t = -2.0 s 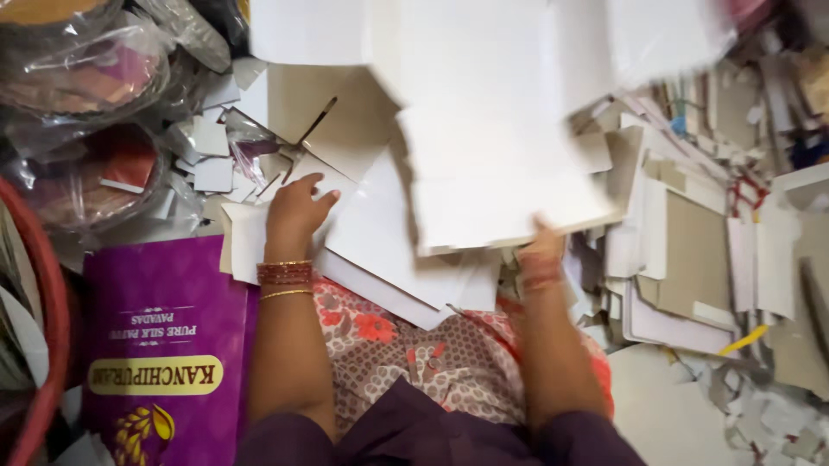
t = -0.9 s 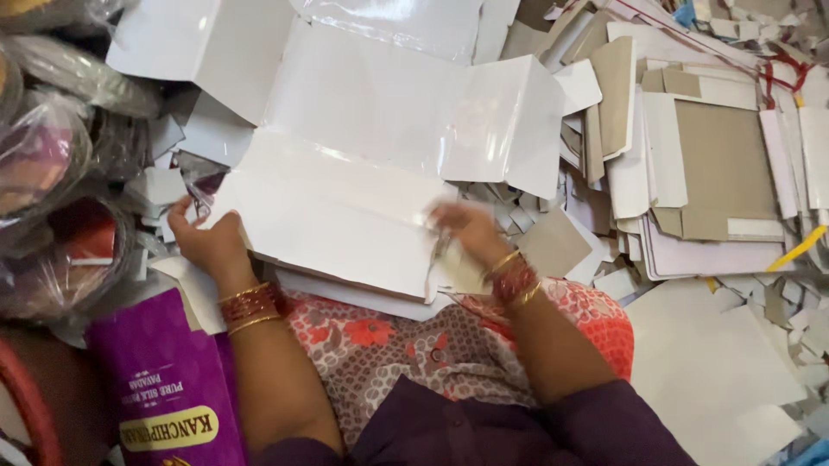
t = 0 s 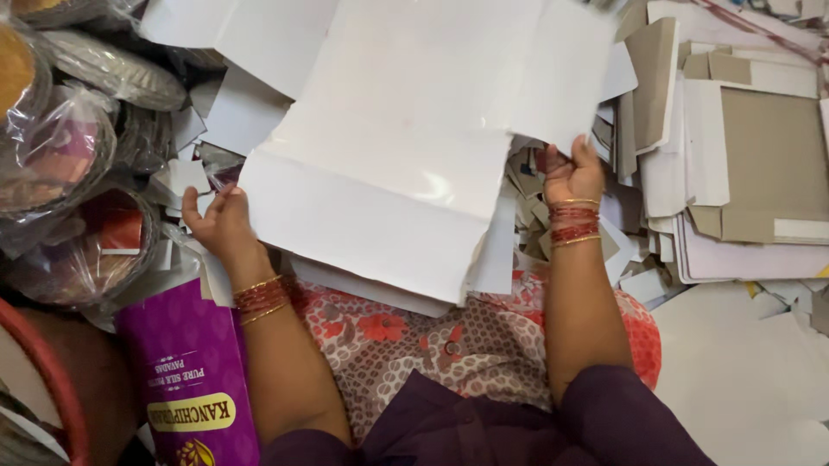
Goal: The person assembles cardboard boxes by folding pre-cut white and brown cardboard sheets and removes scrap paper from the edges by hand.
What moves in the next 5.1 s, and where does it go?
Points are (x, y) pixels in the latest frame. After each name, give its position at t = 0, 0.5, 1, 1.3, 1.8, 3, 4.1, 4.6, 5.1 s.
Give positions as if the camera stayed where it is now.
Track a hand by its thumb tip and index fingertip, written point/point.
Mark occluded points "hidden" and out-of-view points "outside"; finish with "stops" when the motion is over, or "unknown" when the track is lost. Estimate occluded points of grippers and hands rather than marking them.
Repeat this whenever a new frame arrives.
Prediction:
white glossy box blank: (408, 78) (394, 91) (369, 83) (386, 92) (406, 96) (408, 96) (414, 91) (419, 77) (415, 89)
left hand: (243, 192)/(201, 185) (252, 210)/(245, 196) (231, 179)/(201, 170) (289, 200)/(250, 189) (293, 201)/(266, 189) (281, 210)/(262, 201) (316, 218)/(309, 209) (302, 218)/(296, 208) (294, 215)/(287, 196)
right hand: (578, 141)/(571, 130) (558, 157)/(528, 161) (467, 175)/(480, 146) (447, 191)/(453, 186) (468, 213)/(469, 200) (463, 209)/(465, 211) (481, 166)/(490, 166) (518, 134)/(495, 123) (505, 168)/(507, 161)

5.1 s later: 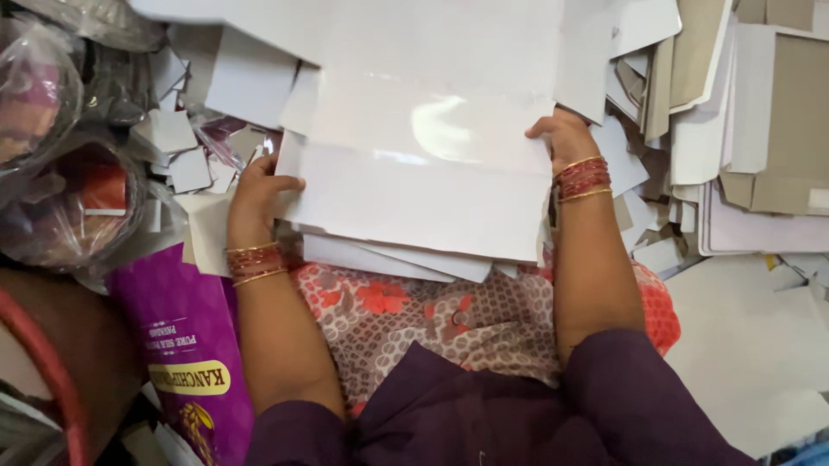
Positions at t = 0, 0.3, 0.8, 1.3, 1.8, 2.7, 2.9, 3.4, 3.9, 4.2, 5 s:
white glossy box blank: (434, 39) (433, 48) (444, 41) (452, 55) (438, 15) (423, 64) (433, 54) (463, 12) (438, 6) (417, 15) (441, 18)
stack of white box blanks: (389, 261) (412, 263) (393, 261) (396, 269) (388, 229) (391, 241) (404, 229) (435, 204) (404, 201) stops
creased white cardboard offcut: hidden hidden hidden hidden hidden hidden hidden hidden (536, 102) (536, 102) (587, 116)
left hand: (301, 176)/(295, 155) (324, 172)/(287, 152) (330, 177)/(315, 155) (330, 191)/(314, 161) (326, 181)/(307, 143) (323, 204)/(288, 143) (339, 198)/(311, 151) (372, 182)/(346, 128) (352, 168)/(329, 156) (352, 187)/(340, 184) (359, 193)/(341, 190)
right hand: (529, 131)/(531, 124) (513, 135)/(542, 129) (507, 145)/(514, 134) (512, 157)/(516, 139) (518, 96)/(553, 60) (518, 87)/(501, 30) (534, 63)/(540, 13) (574, 51)/(594, 23) (485, 143)/(499, 97) (467, 222)/(440, 161) (611, 120)/(629, 112)

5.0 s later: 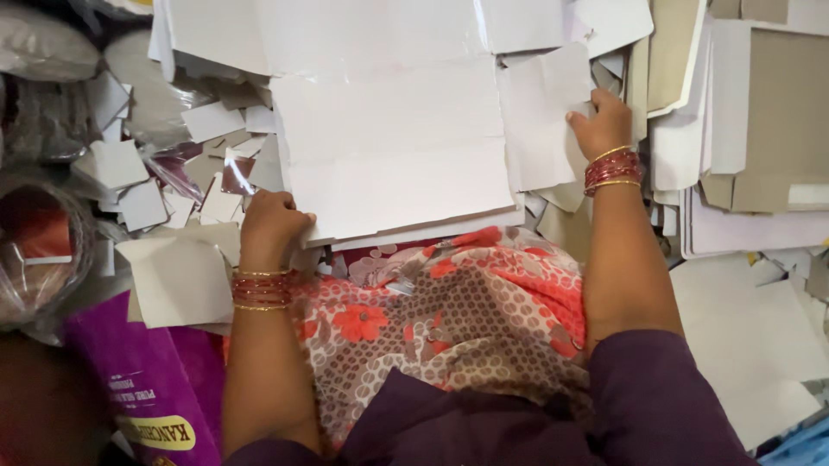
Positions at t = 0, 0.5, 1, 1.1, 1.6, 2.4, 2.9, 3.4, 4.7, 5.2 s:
white glossy box blank: (376, 26) (365, 28) (348, 38) (353, 45) (332, 31) (335, 48) (283, 190) stops
stack of white box blanks: (427, 230) (427, 230) (385, 246) (380, 255) (344, 275) (367, 257) hidden hidden hidden hidden
purple printed box sheets: (153, 395) (153, 395) (153, 395) (153, 395) (153, 395) (153, 395) (153, 395) (136, 453) (292, 396) (380, 300)
brown box blank with white flaps: (777, 110) (777, 110) (777, 110) (777, 110) (777, 110) (777, 110) (777, 110) (777, 110) (777, 110) (827, 104)
creased white cardboard offcut: (544, 116) (533, 107) (516, 132) stops
left hand: (312, 218)/(292, 216) (322, 221)/(303, 214) (304, 217)/(295, 213) (299, 201)/(280, 191) (151, 31)/(118, 31) (279, 115)/(216, 105) (212, 243)/(177, 222) (197, 313)/(169, 305) (329, 425)/(301, 375) (423, 319)/(420, 283)
right hand: (569, 116)/(587, 107) (501, 118)/(509, 104) (488, 166)/(506, 161) (483, 169)/(498, 167) (469, 179)/(488, 173) (465, 185)/(489, 186) (519, 199)/(525, 180) (497, 278)/(500, 267) (606, 276)/(617, 252) (702, 172)/(708, 165)

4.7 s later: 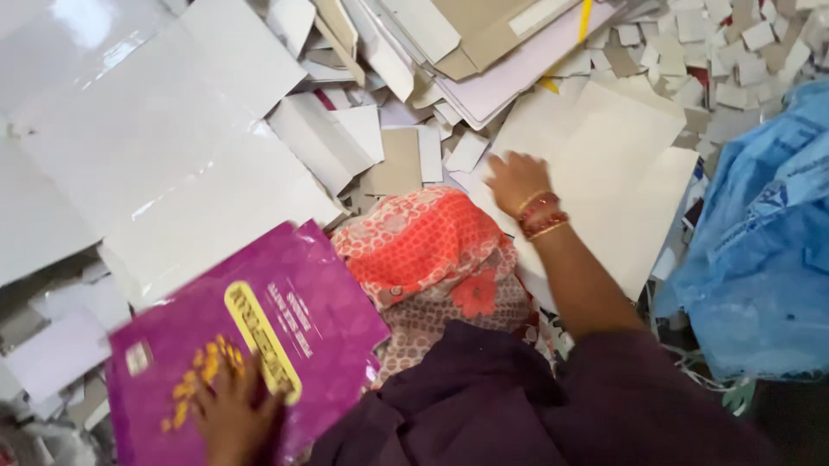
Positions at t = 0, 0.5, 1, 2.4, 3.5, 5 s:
purple printed box sheets: (246, 356) (298, 259) (288, 247) (116, 391) stops
brown box blank with white flaps: (499, 19) (588, 1) (582, 22) (284, 161) (211, 242) (190, 227)
left hand: (290, 379)/(255, 343) (347, 265)/(340, 241) (365, 247)/(356, 221) (216, 255)/(204, 215) (307, 411)/(272, 326) (377, 235)/(382, 231)
right hand: (483, 185)/(485, 166) (538, 95)/(542, 89) (528, 98)/(539, 61) (411, 241)/(394, 233) (362, 222)/(337, 186) (398, 243)/(383, 221)

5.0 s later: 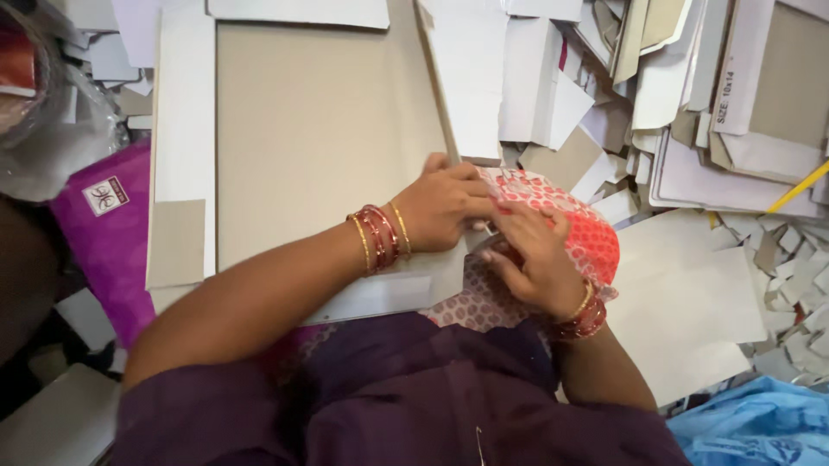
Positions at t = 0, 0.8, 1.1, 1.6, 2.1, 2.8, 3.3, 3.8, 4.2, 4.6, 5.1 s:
brown box blank with white flaps: (317, 142) (261, 180) (276, 167) (347, 174) (339, 160) (331, 149) (366, 175) (398, 173) (480, 166) (475, 186) (489, 179)
white cardboard corner scrap: hidden hidden hidden outside outside outside (133, 9) hidden hidden hidden hidden
left hand: (475, 223)/(483, 222) (467, 182)/(470, 178) (486, 210)/(487, 213) (502, 276)/(514, 272) outside outside outside (241, 67)/(199, 51) (281, 79)/(290, 56) (312, 99)/(319, 78) (334, 122)/(336, 91)
right hand: (495, 247)/(496, 216) (500, 278)/(493, 260) (628, 208)/(648, 180) (471, 113)/(469, 43) (415, 115)/(435, 31) (428, 104)/(439, 30) (488, 81)/(480, 61) (532, 57)/(530, 78) (630, 46)/(660, 35) (442, 70)/(434, 22) (380, 29)/(361, 1)

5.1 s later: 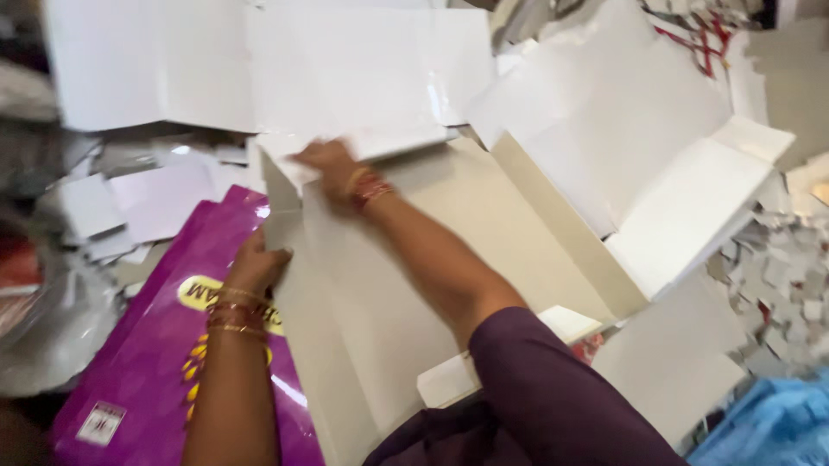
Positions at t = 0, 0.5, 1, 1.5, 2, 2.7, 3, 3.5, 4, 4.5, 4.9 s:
brown box blank with white flaps: (434, 265) (433, 258) (435, 243) (436, 243) (425, 261) (419, 259) (412, 263) (423, 271) (397, 279) (424, 262) (433, 267)
small brown cardboard scrap: hidden hidden hidden (309, 162) (299, 194) (321, 168) (567, 96) hidden hidden hidden hidden
left hand: (291, 251)/(289, 227) (299, 229)/(298, 236) (296, 231)/(288, 233) (293, 236)/(293, 235) (287, 241)/(285, 224) (278, 239)/(281, 212) (283, 218)/(278, 213) (274, 238)/(277, 227) (275, 234)/(279, 222) (277, 238)/(283, 229) (283, 236)/(288, 232)
right hand: (316, 174)/(297, 158) (285, 199)/(291, 184) (284, 201)/(297, 207) (293, 194)/(263, 197) (296, 216)/(291, 220) (333, 156)/(332, 155) (575, 90)/(577, 89) (380, 179)/(348, 148) (381, 105)/(393, 107) (346, 132)/(339, 85) (356, 190)/(358, 163)

